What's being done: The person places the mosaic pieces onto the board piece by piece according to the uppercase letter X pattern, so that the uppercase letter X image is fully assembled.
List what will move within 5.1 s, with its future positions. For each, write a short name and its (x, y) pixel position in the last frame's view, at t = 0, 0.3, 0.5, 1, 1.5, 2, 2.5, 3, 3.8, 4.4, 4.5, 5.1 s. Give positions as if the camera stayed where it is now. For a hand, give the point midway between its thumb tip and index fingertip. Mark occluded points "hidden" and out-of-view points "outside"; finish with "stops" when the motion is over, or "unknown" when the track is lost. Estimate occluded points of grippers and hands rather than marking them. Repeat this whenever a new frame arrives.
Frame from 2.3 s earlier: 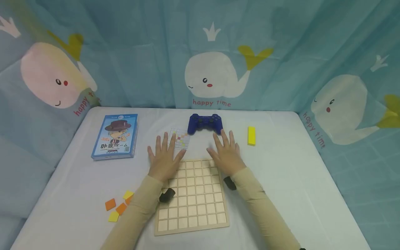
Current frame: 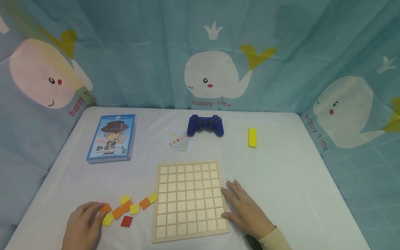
orange square tile: (106, 208) (103, 210) (109, 202) (158, 178) (171, 178) stops
left hand: (97, 213) (96, 212) (104, 204) (153, 181) (165, 180) (167, 180) (167, 180) (167, 180) (132, 195) (100, 224) stops
right hand: (219, 203) (216, 203) (216, 203) (217, 204) (216, 203) (216, 204) (217, 197) (213, 183) stops

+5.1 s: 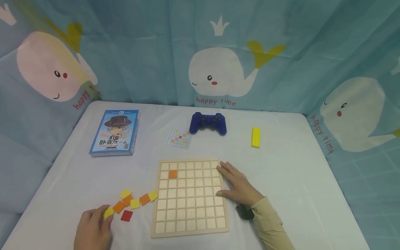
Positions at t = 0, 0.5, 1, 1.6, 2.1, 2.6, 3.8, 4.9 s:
yellow square tile: (109, 212) (114, 197) (167, 173) (197, 169) (206, 172) stops
left hand: (101, 216) (109, 197) (163, 174) (193, 172) (204, 175) (205, 176) (197, 179) (147, 199)

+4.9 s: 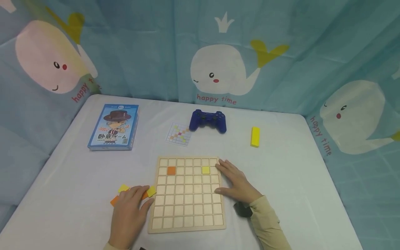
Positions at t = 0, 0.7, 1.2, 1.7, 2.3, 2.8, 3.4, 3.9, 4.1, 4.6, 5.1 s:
yellow square tile: (151, 191) (152, 192) (164, 175) (181, 176) (181, 180) stops
red square tile: (124, 210) (124, 210) (124, 210) (124, 210) (124, 210) (124, 210) (124, 210) (124, 210) (124, 210) (126, 212) (146, 191)
left hand: (145, 195) (145, 196) (160, 177) (176, 179) (177, 182) (177, 181) (166, 184) (119, 214) (120, 218) (119, 215) (144, 194)

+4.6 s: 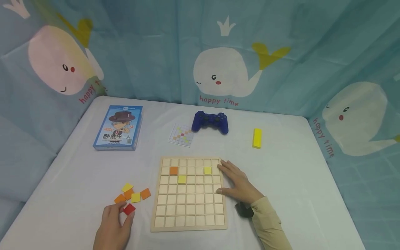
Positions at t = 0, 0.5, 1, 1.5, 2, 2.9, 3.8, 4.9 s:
red square tile: (129, 209) (148, 190) (192, 178) (199, 180) stops
orange square tile: (120, 199) (120, 199) (120, 199) (120, 199) (120, 199) hidden (121, 204) (165, 191)
left hand: (122, 212) (146, 192) (190, 181) (198, 181) (198, 181) (138, 196) (114, 208) (163, 192)

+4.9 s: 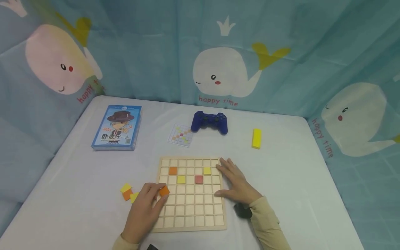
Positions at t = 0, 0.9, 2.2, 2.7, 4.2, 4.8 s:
orange square tile: (164, 192) (189, 188) stops
left hand: (162, 193) (187, 190) (187, 192) (182, 194) (125, 199) (120, 207)

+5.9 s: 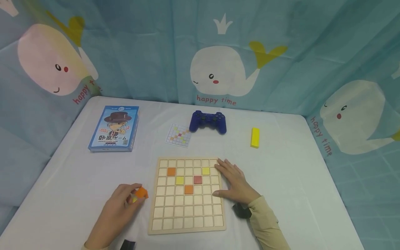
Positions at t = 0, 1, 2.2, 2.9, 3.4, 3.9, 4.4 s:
orange square tile: (141, 192) (178, 200) stops
yellow square tile: (124, 190) (124, 190) (124, 190) (124, 190) (122, 190) (125, 188) (156, 185)
left hand: (137, 196) (176, 203) (175, 205) (118, 190) (117, 194) (120, 192) (153, 185)

